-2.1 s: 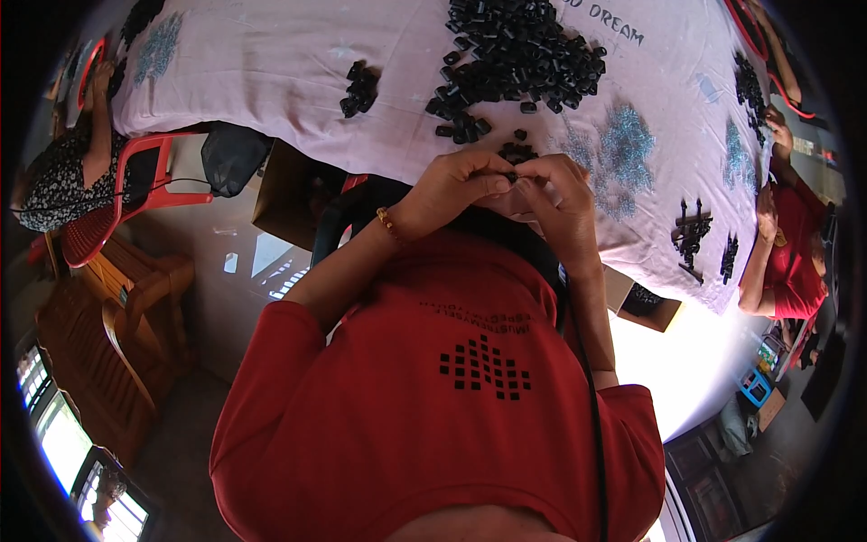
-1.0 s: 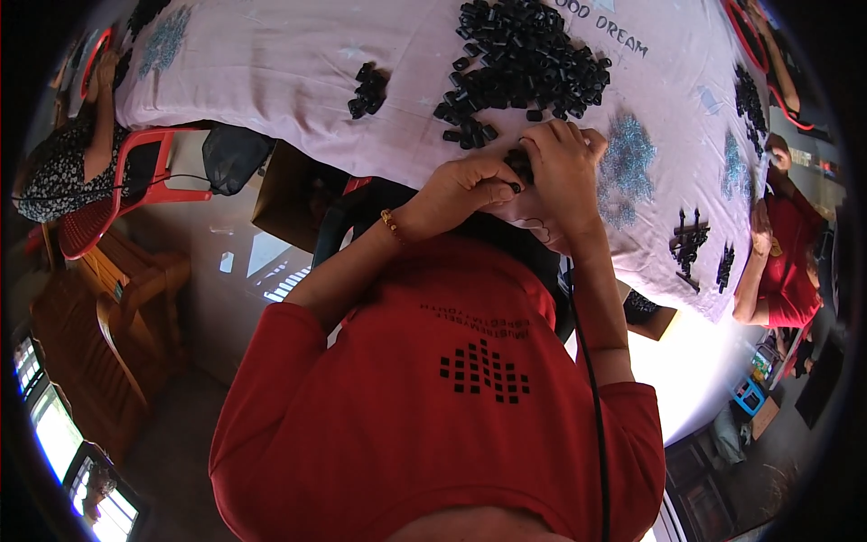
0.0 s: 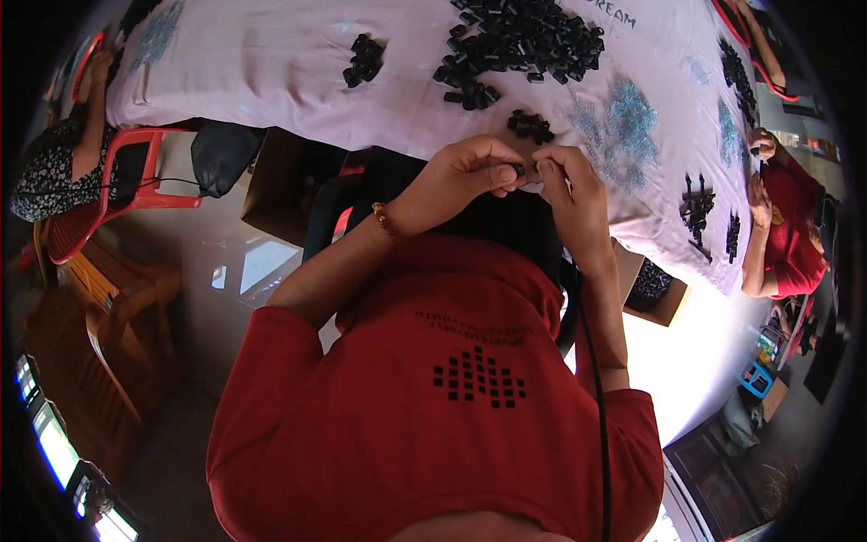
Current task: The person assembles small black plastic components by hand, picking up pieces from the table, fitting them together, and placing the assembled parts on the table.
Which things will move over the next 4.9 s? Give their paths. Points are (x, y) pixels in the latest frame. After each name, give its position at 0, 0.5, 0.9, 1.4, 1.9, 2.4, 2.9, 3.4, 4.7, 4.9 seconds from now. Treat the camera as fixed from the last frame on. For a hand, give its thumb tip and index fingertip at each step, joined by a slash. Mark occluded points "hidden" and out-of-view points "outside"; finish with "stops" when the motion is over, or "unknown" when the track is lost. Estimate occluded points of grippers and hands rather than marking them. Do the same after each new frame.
small black plastic housing: (519, 169) (527, 184) (529, 188) (533, 187) (535, 190) (531, 184) (534, 183) (530, 185) hidden hidden
tiny metal insert: (534, 165) (537, 191) (537, 194) hidden hidden hidden hidden hidden hidden hidden
left hand: (512, 174)/(522, 168) (521, 189)/(528, 182) (523, 192)/(528, 185) (527, 192)/(529, 187) (529, 197)/(533, 192) (521, 189)/(527, 184) (526, 184)/(524, 168) (525, 186)/(521, 168) (458, 105)/(453, 91) (459, 107)/(458, 90)
right hand: (540, 168)/(539, 157) (543, 187)/(545, 176) (541, 188)/(544, 176) (542, 188)/(543, 178) (543, 188)/(543, 177) (519, 204)/(532, 178) (520, 200)/(537, 177) (522, 199)/(533, 185) (533, 181)/(530, 163) (532, 182)/(527, 167)

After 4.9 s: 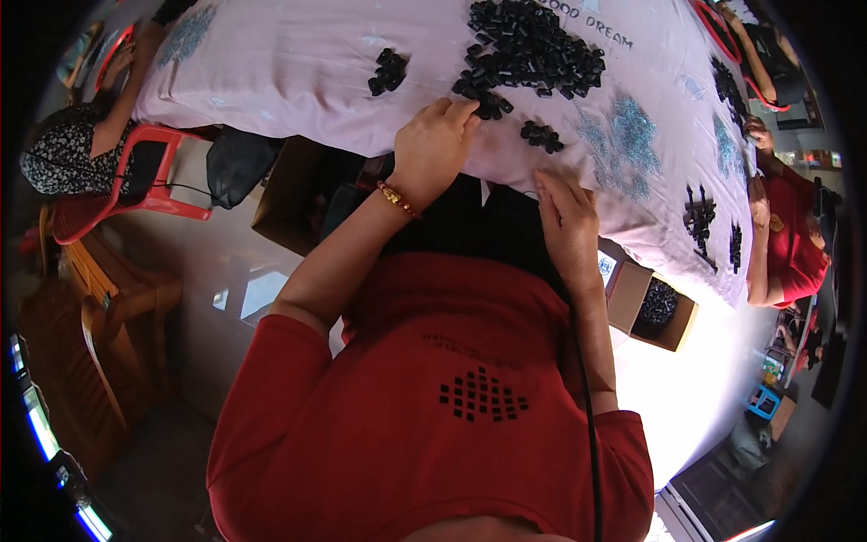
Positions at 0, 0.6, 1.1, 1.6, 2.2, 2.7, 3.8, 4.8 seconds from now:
small black plastic housing: hidden hidden hidden hidden (512, 140) (509, 146) (528, 163) (528, 162)
tiny metal insert: hidden hidden hidden hidden hidden (560, 148) (536, 162) hidden
left hand: (476, 120)/(475, 105) (474, 122)/(467, 113) (477, 125)/(471, 116) (477, 126)/(470, 118) (503, 126)/(515, 146) (503, 129)/(525, 141) (523, 162)/(534, 159) (522, 163)/(529, 163)
right hand: (544, 193)/(540, 177) (572, 166)/(570, 149) (574, 128)/(574, 125) (576, 142)/(579, 142) (579, 149)/(587, 150) (564, 153)/(568, 145) (539, 166)/(540, 155) (561, 156)/(562, 139)

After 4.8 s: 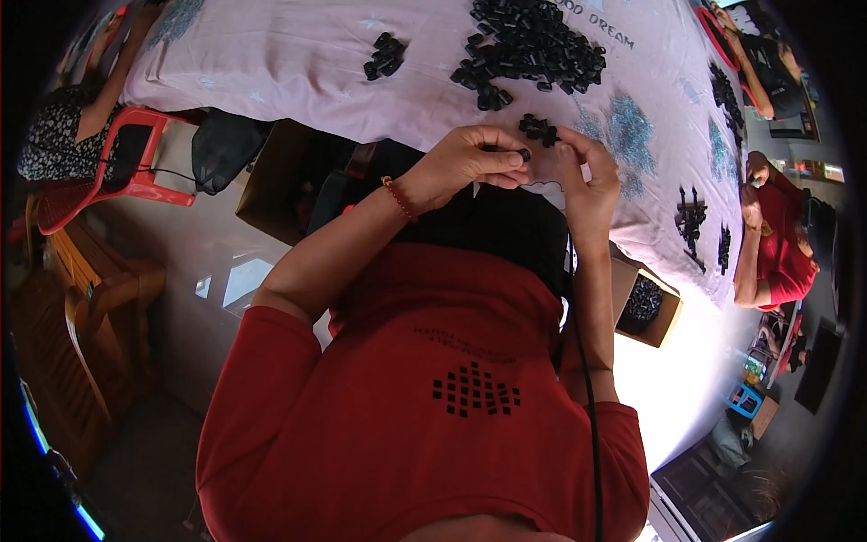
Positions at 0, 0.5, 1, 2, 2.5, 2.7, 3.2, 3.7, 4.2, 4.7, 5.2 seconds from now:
right hand: (557, 150)/(560, 133) (562, 148)/(564, 142) (557, 144)/(566, 144) (538, 157)/(544, 162) (537, 157)/(541, 157) (535, 157)/(539, 156) (536, 154)/(537, 153) (537, 152)/(537, 150) (542, 154)/(538, 152) (550, 148)/(542, 149) (548, 148)/(540, 154)

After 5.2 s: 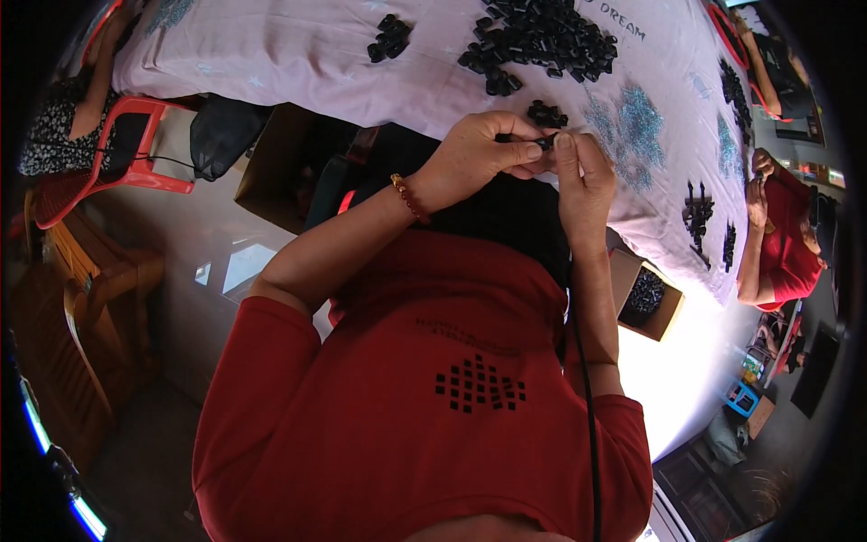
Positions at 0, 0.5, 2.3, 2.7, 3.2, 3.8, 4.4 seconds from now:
left hand: (541, 148)/(544, 143) (539, 150)/(542, 144) (533, 144)/(538, 145) (538, 142)/(540, 136) (535, 151)/(527, 136) (532, 143)/(531, 133) (532, 147)/(534, 133)
right hand: (558, 136)/(549, 142) (554, 140)/(552, 136) (529, 163)/(548, 137) (533, 159)/(548, 140) (531, 164)/(544, 157) (531, 160)/(545, 151) (521, 164)/(539, 151)

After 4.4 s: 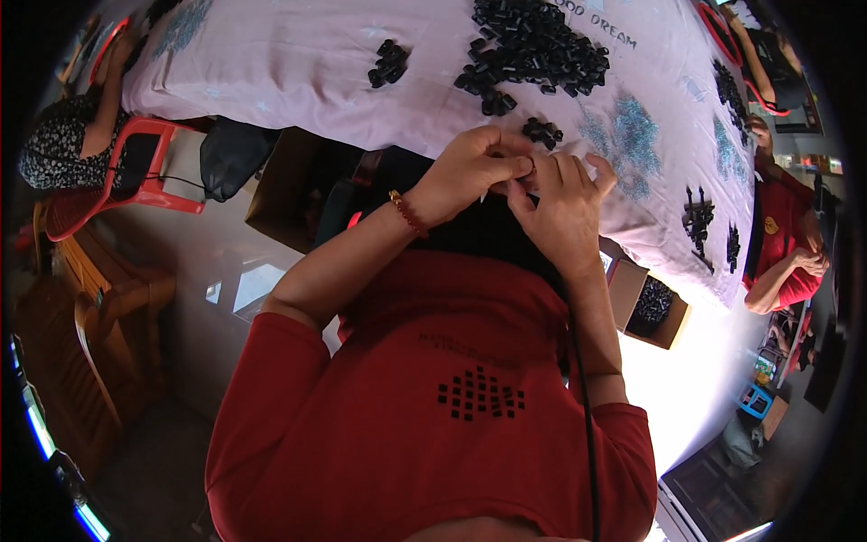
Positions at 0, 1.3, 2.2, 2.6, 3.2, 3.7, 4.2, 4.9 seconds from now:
small black plastic housing: hidden (536, 171) (513, 126) (502, 123) hidden hidden hidden hidden
left hand: (528, 164)/(530, 150) (530, 163)/(526, 176) (488, 104)/(531, 129) (484, 100)/(519, 126) (373, 55)/(374, 43) (384, 66)/(377, 40) (381, 62)/(367, 35) (382, 60)/(350, 30)
right hand: (518, 181)/(535, 168) (525, 179)/(539, 165) (572, 156)/(571, 132) (568, 156)/(565, 135) (562, 157)/(560, 134) (560, 156)/(557, 135) stops

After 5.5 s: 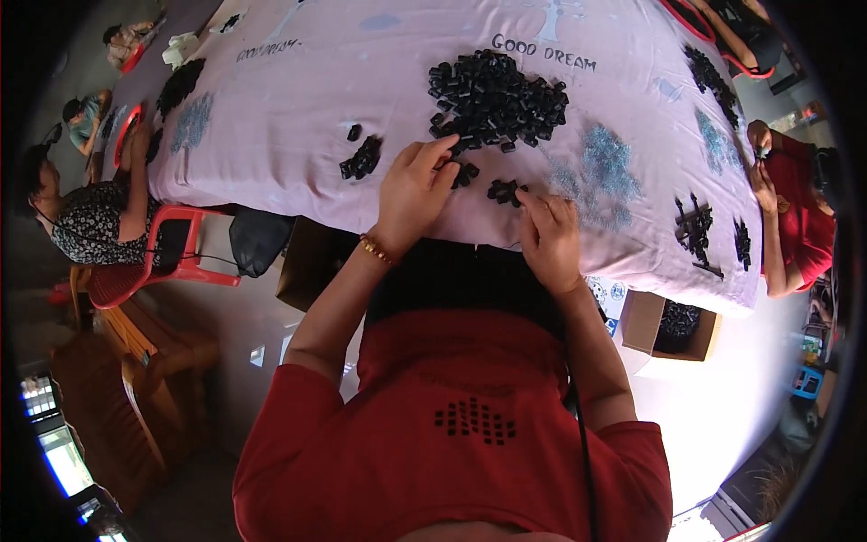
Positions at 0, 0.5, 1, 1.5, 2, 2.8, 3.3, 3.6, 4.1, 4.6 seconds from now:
small black plastic housing: hidden hidden hidden hidden hidden (536, 143) (536, 143) (536, 143) (536, 143) (527, 169)
left hand: (452, 167)/(453, 138) (486, 126)/(483, 113) (488, 140)/(490, 140) (491, 152)/(497, 146) (490, 150)/(491, 146) (515, 141)/(524, 131) (484, 116)/(487, 110) (487, 129)/(488, 124) (508, 127)/(505, 124) (531, 146)/(533, 142)

